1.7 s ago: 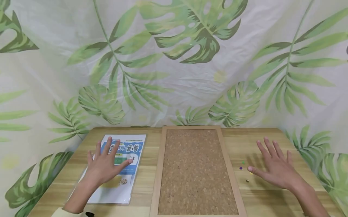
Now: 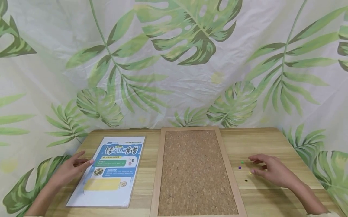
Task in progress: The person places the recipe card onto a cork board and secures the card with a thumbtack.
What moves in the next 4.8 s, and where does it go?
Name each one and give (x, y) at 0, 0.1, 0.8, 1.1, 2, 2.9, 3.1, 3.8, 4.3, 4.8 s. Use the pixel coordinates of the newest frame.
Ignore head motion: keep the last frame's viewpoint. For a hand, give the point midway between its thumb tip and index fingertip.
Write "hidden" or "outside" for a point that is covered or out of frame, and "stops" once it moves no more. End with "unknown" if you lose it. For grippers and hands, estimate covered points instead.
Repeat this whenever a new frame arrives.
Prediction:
laminated recipe card: (112, 169) (112, 169) (112, 169) (112, 169) (118, 170) (119, 167) (118, 163) (121, 157) (126, 153) (148, 155)
yellow thumbtack: (251, 172) (251, 172) (251, 172) (251, 172) (251, 172) (251, 171) (250, 170) (247, 164) (244, 163) hidden
left hand: (83, 155) (83, 156) (85, 160) (87, 162) (91, 162) (90, 159) (89, 156) (91, 151) (95, 148) (116, 149)
right hand: (241, 164) (241, 166) (242, 170) (240, 171) (241, 172) (241, 170) (240, 168) (235, 162) (233, 161) (230, 160)

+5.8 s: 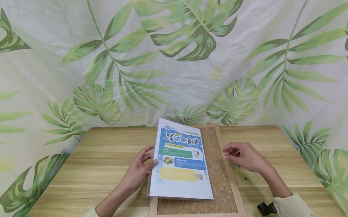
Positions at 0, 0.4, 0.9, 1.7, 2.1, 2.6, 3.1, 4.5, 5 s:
laminated recipe card: (181, 159) (187, 162) (194, 166) (195, 169) stops
left hand: (150, 151) (158, 153) (162, 161) (163, 165) stops
right hand: (217, 154) (213, 153) (206, 151) (189, 141) (180, 139) (173, 136) (167, 135) (164, 133) (165, 133)

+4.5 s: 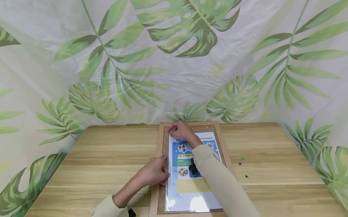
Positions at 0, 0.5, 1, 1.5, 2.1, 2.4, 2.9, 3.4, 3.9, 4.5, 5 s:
right hand: (164, 132) (165, 131) (165, 131) (182, 132) (201, 139) (209, 142) (220, 148) (230, 153) (231, 156) (236, 159) (236, 160)

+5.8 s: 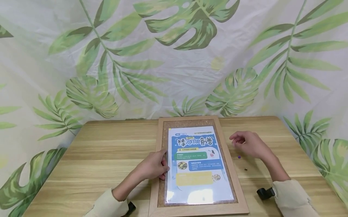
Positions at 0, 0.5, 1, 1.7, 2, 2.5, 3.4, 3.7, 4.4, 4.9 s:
green thumbtack: (234, 143) hidden hidden hidden hidden hidden hidden hidden hidden (212, 127)
right hand: (224, 142) (216, 134) (211, 130) (208, 129) (207, 128) (206, 127) (204, 125) (204, 124) (204, 124) (211, 130)

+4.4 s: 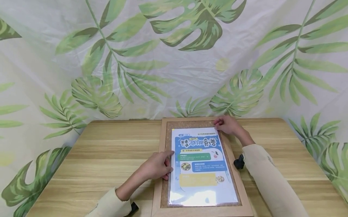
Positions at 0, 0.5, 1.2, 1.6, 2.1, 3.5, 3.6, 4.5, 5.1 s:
purple thumbtack: (243, 159) (243, 159) (243, 159) (243, 159) (243, 160) (242, 160) (242, 159) (234, 158) (204, 171)
right hand: (208, 125) (215, 132) (226, 146) (233, 155) (234, 159) (234, 160) (233, 160) (225, 157) (195, 170)

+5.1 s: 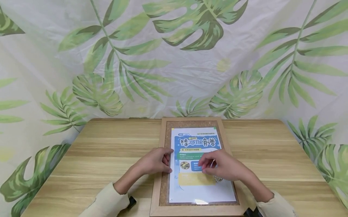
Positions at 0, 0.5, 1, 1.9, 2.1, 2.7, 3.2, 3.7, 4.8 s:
purple thumbtack: (203, 170) (188, 183) (178, 191) (171, 200) stops
right hand: (195, 169) (180, 181) (171, 189) (164, 196) (164, 196) (165, 194) (165, 194) (166, 195) (201, 184)

